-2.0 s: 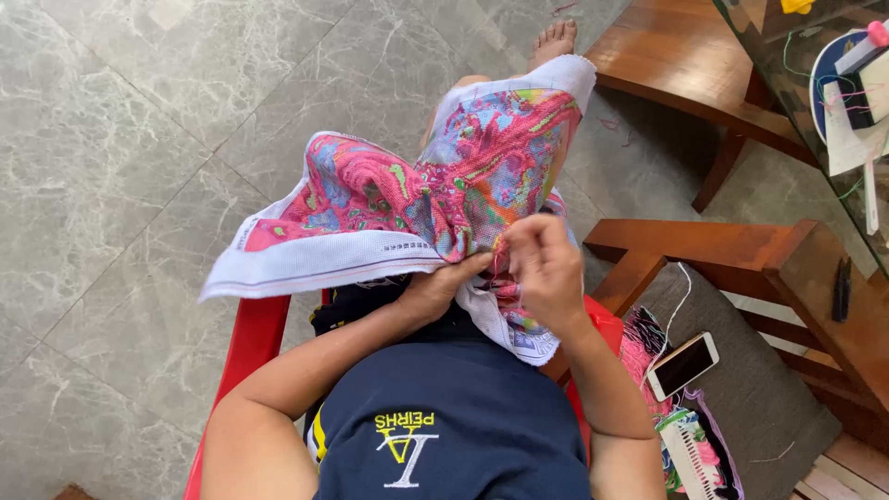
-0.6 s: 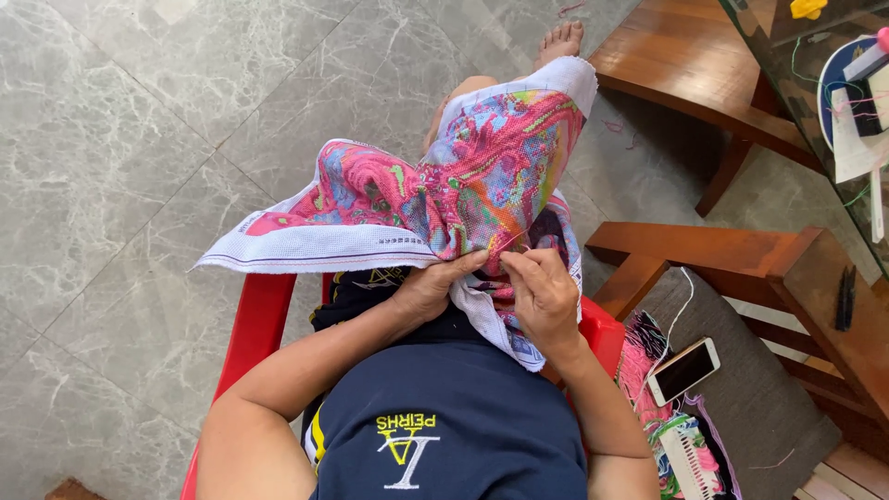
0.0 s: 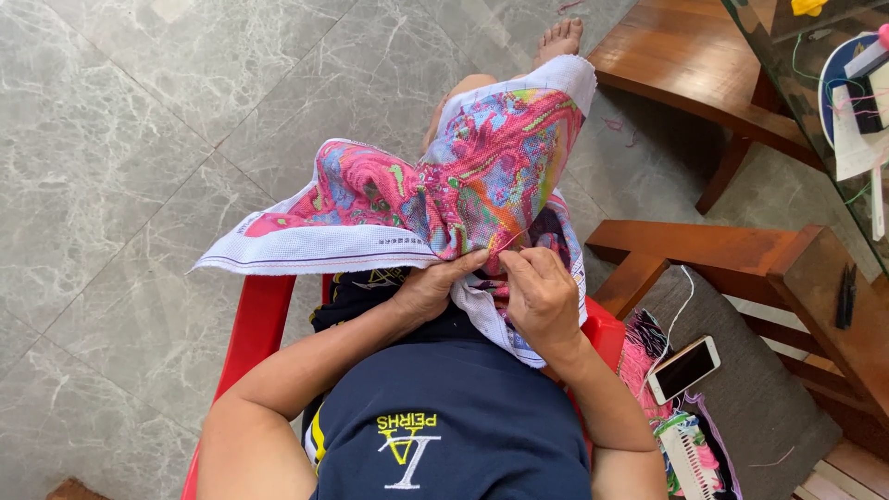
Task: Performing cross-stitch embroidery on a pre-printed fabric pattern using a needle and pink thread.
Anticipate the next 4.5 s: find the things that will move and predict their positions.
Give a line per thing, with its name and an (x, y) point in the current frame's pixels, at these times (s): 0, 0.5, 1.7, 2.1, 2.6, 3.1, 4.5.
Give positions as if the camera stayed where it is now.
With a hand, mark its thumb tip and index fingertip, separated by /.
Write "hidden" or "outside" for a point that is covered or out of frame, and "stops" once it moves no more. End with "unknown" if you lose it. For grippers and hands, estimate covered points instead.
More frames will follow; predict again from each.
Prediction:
needle with pink thread: (500, 250) (491, 252) (680, 464) (515, 264) (497, 248) (496, 248) (501, 241)
right hand: (508, 259)/(502, 257) (490, 254)/(491, 253) outside (522, 263)/(517, 262) (501, 251)/(496, 248) (498, 249)/(496, 248) (514, 243)/(497, 241)

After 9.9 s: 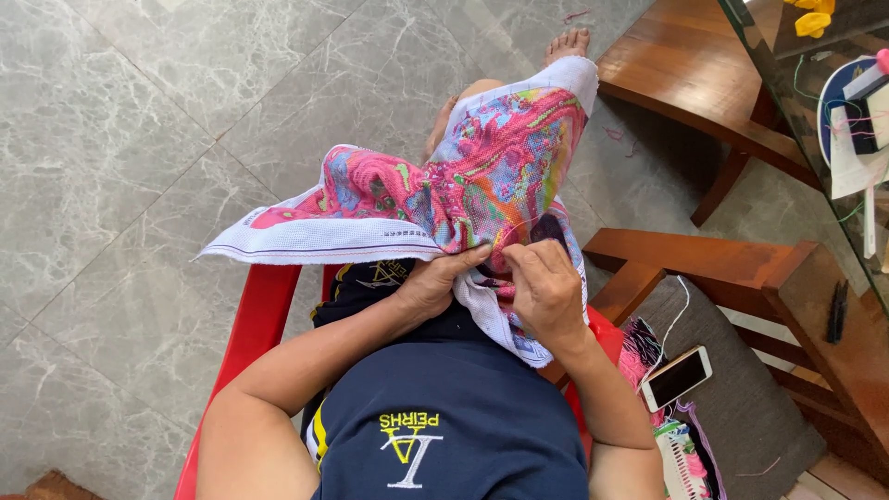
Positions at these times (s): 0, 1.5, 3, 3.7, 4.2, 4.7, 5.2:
needle with pink thread: (503, 246) (508, 400) (501, 257) stops
left hand: (498, 249)/(485, 218) (483, 244)/(492, 237) (498, 255)/(490, 228) (498, 253)/(486, 222) (500, 255)/(487, 236) stops
right hand: (511, 253)/(504, 251) (552, 469)/(524, 470) (509, 257)/(504, 258) (510, 257)/(506, 257) (507, 256)/(505, 255) (506, 257)/(507, 253) (498, 255)/(501, 255)

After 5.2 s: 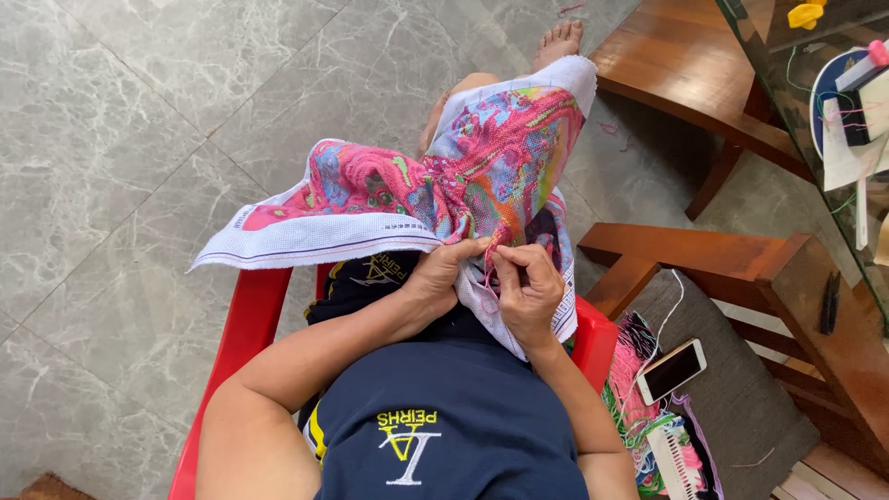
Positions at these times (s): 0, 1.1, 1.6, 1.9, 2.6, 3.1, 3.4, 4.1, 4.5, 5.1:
needle with pink thread: (493, 250) (536, 188) (638, 141) (496, 242) (493, 242) (490, 244) (495, 244) (579, 469) (512, 262) (494, 246)
right hand: (494, 250)/(496, 249) (570, 137)/(567, 144) (676, 142)/(688, 136) (506, 250)/(498, 244) (504, 249)/(495, 246) (493, 247)/(491, 246) (498, 250)/(497, 242) (563, 352)/(554, 359) (522, 267)/(513, 263) (506, 251)/(496, 249)

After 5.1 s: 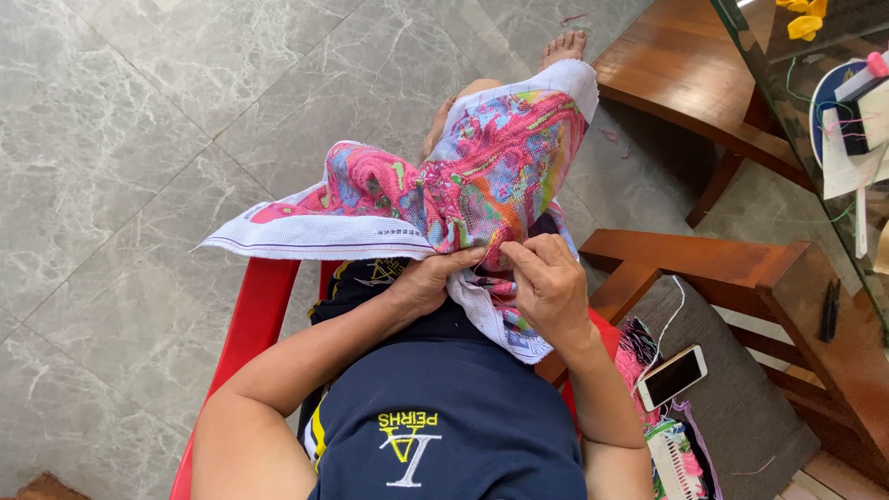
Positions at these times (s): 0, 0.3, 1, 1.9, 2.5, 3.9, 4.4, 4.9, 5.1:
needle with pink thread: (500, 247) (500, 247) (505, 243) (506, 243) (502, 243) (509, 245) (486, 269) (602, 466) (650, 267)
left hand: (491, 253)/(485, 226) (492, 254)/(486, 227) (494, 257)/(487, 229) (491, 251)/(487, 227) (496, 259)/(492, 226) (485, 259)/(480, 231) (479, 265)/(479, 242) (477, 240)/(484, 231) (479, 243)/(481, 221)
right hand: (512, 253)/(502, 250) (509, 250)/(500, 248) (516, 244)/(504, 244) (520, 236)/(506, 242) (519, 245)/(499, 245) (512, 239)/(509, 239) (487, 294)/(475, 285) outside (695, 278)/(690, 270)

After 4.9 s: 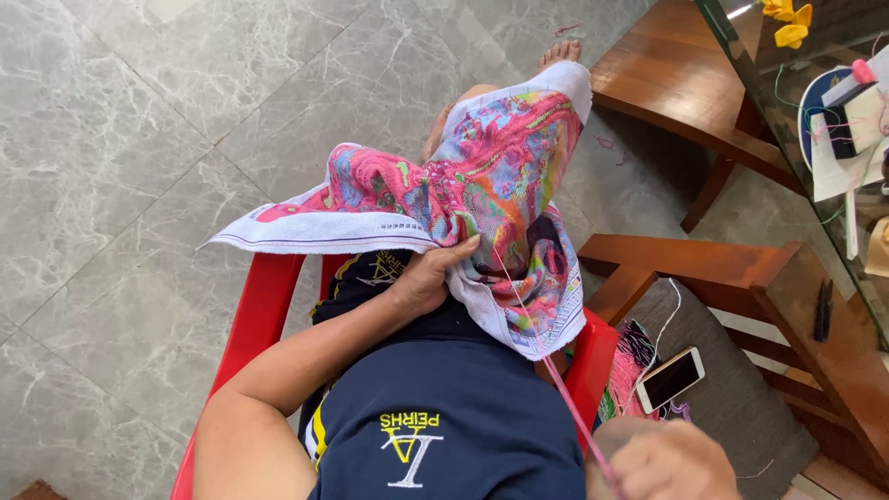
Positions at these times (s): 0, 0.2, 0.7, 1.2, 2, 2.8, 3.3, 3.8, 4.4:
needle with pink thread: (601, 461) (645, 264) (498, 263) (497, 248) (495, 249) (499, 252) (495, 266) (542, 449) (496, 258)
left hand: (476, 241)/(482, 232) (478, 243)/(479, 222) (490, 252)/(481, 223) (489, 250)/(482, 222) (490, 253)/(482, 224) (495, 261)/(488, 228) (489, 249)/(484, 228) stops
right hand: outside/(693, 494) (689, 274)/(684, 266) (505, 269)/(496, 264) (510, 259)/(498, 250) (503, 255)/(498, 252) (505, 256)/(503, 252) (492, 276)/(498, 274) (522, 351)/(512, 350) (500, 259)/(498, 254)

